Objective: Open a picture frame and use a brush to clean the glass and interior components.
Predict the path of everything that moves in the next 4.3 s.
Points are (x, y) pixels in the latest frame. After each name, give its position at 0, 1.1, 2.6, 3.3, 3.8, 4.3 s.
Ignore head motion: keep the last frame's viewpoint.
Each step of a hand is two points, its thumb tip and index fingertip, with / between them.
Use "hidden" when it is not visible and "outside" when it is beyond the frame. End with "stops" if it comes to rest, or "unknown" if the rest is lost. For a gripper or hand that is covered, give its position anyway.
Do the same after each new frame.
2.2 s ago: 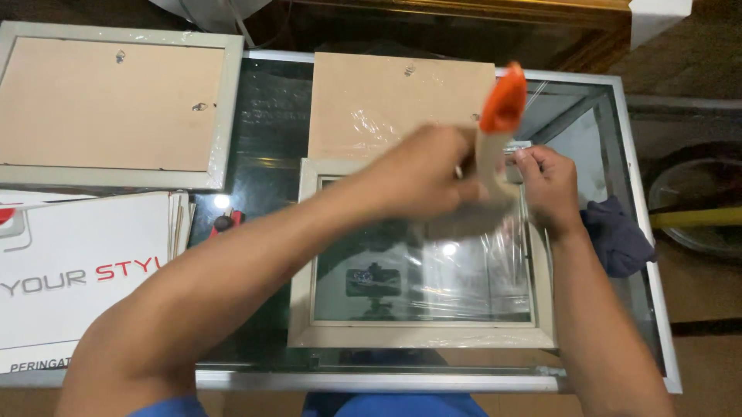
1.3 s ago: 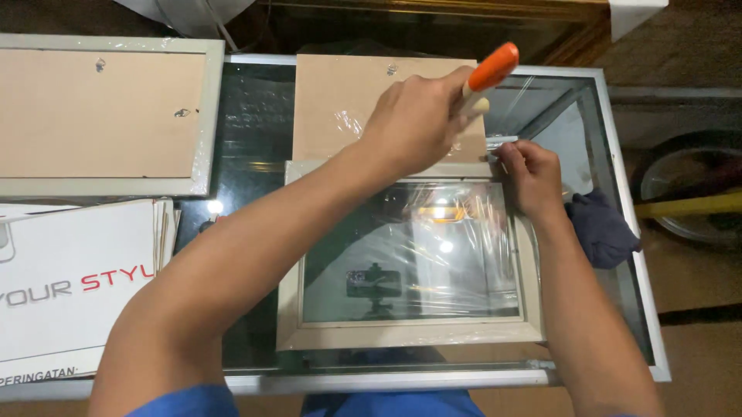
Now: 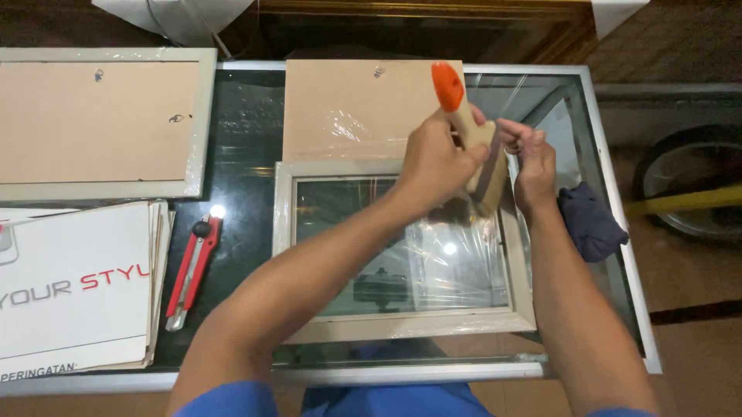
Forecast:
wide paintbrush with orange-tipped handle: (473, 141) (322, 218) (411, 262) (463, 279) (496, 269) (512, 253)
left hand: (483, 152)/(478, 126) (283, 151)/(285, 145) (293, 157)/(286, 157) stops
right hand: (542, 130)/(500, 121) (324, 231)/(312, 214) (417, 272)/(388, 256) (450, 294)/(425, 279) (480, 287)/(455, 270) (496, 265)/(471, 247)

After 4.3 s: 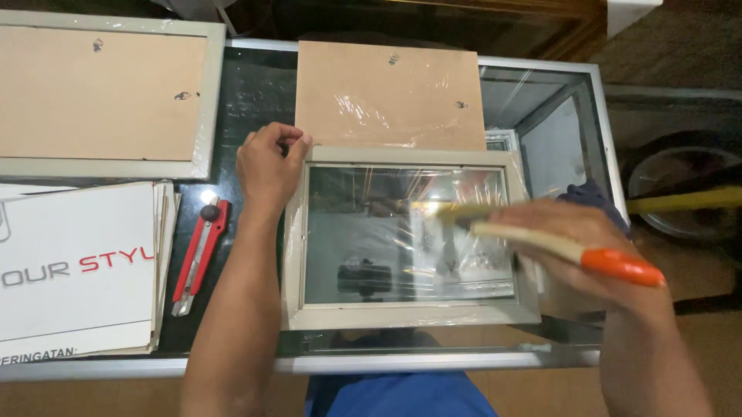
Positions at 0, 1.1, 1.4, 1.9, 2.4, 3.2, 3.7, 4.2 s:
wide paintbrush with orange-tipped handle: (533, 239) (557, 255) (407, 217) (564, 189) (498, 164) (522, 163) (444, 186) (378, 243)
right hand: (517, 251)/(493, 232) (536, 262)/(530, 239) (386, 225)/(390, 196) (531, 191)/(535, 169) (483, 170)/(480, 143) (515, 185)/(499, 162) (454, 204)/(431, 184) (390, 258)/(370, 241)

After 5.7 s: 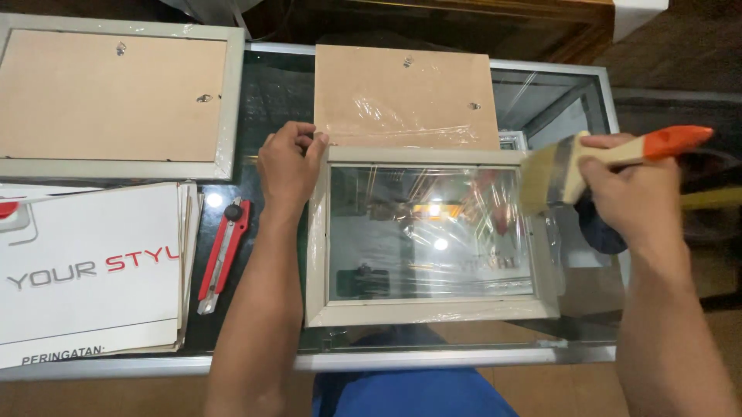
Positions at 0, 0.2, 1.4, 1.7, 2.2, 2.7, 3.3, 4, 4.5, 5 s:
wide paintbrush with orange-tipped handle: (597, 160) (513, 187) (622, 251) (563, 276) (498, 275) (434, 259) (385, 157) (422, 189) (341, 170) (456, 154)
left hand: (324, 142)/(314, 134) (326, 142)/(314, 136) (319, 141)/(310, 134) (319, 141)/(309, 135) (320, 141)/(311, 136) (325, 144)/(313, 137) (312, 135)/(312, 136) (394, 196)/(405, 143) (351, 177)/(346, 139) (464, 154)/(454, 137)
right hand: (577, 165)/(576, 146) (483, 191)/(485, 164) (602, 261)/(599, 229) (587, 282)/(559, 264) (520, 272)/(489, 261) (445, 257)/(430, 250) (380, 172)/(380, 166) (424, 211)/(417, 187) (518, 155)/(516, 148) (558, 135)/(525, 140)

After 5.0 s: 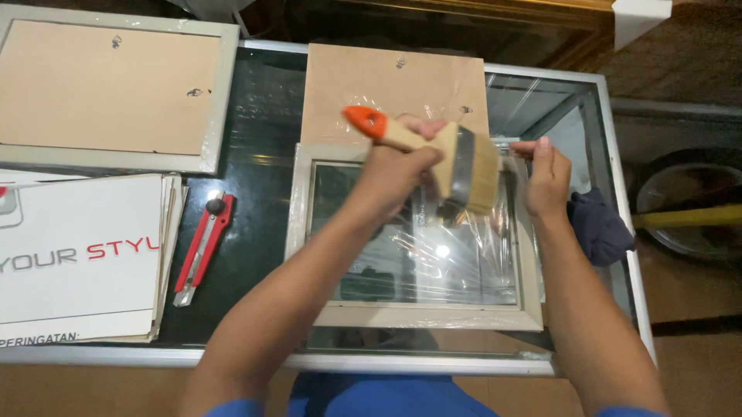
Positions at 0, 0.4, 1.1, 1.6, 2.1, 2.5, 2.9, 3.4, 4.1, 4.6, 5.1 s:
wide paintbrush with orange-tipped handle: (431, 154) (395, 153) (476, 199) (343, 197) (343, 234) (456, 249) (345, 254) (488, 265) (453, 276) (463, 220) (428, 204)
left hand: (439, 154)/(429, 137) (403, 157)/(401, 138) (485, 197)/(492, 183) (360, 209)/(366, 196) (351, 239)/(361, 225) (460, 266)/(467, 250) (351, 265)/(363, 249) (494, 274)/(500, 259) (449, 279)/(461, 263) (455, 229)/(464, 228) (419, 216)/(435, 212)
right hand: (543, 139)/(510, 144) (534, 139)/(508, 145) (540, 138)/(511, 148) (525, 142)/(507, 151) stops

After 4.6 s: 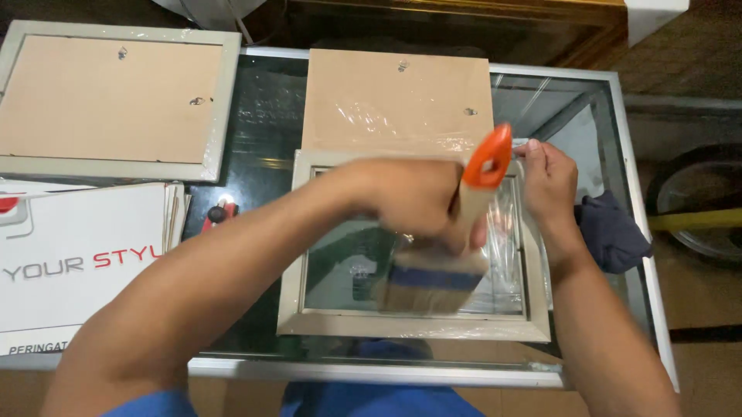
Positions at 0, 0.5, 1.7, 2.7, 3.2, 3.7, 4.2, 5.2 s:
wide paintbrush with orange-tipped handle: (460, 229) (424, 213) (346, 260) (377, 213) (404, 150) (425, 108) (430, 47) (485, 90)
left hand: (451, 239)/(462, 237) (414, 225)/(432, 220) (340, 263)/(363, 258) (375, 227)/(378, 214) (403, 174)/(413, 157) (439, 129)/(437, 120) (428, 83)/(437, 75) (493, 127)/(490, 119)
right hand: (532, 147)/(517, 153) (531, 144)/(517, 152) (533, 143)/(517, 152) (533, 142)/(514, 151) (532, 141)/(513, 151) (530, 142)/(515, 150) (529, 143)/(515, 150) (546, 136)/(516, 149)

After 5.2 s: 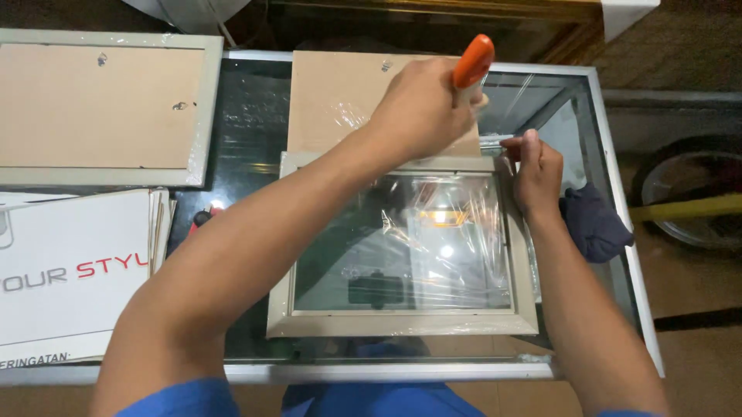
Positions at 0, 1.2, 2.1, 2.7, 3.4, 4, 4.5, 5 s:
wide paintbrush with orange-tipped handle: (468, 88) (234, 148) (214, 211) (361, 259) (451, 280) (273, 267) (358, 283) (395, 270)
left hand: (478, 123)/(475, 116) (270, 151)/(274, 137) (249, 221)/(257, 218) (372, 266)/(371, 257) (446, 284)/(447, 278) (284, 277)/(287, 267) (365, 283)/(355, 282) (397, 269)/(393, 256)
right hand: (531, 133)/(503, 146) (546, 128)/(514, 133) (543, 130)/(517, 137) (538, 133)/(516, 139) (533, 135)/(515, 139) (527, 137)/(510, 141) stops

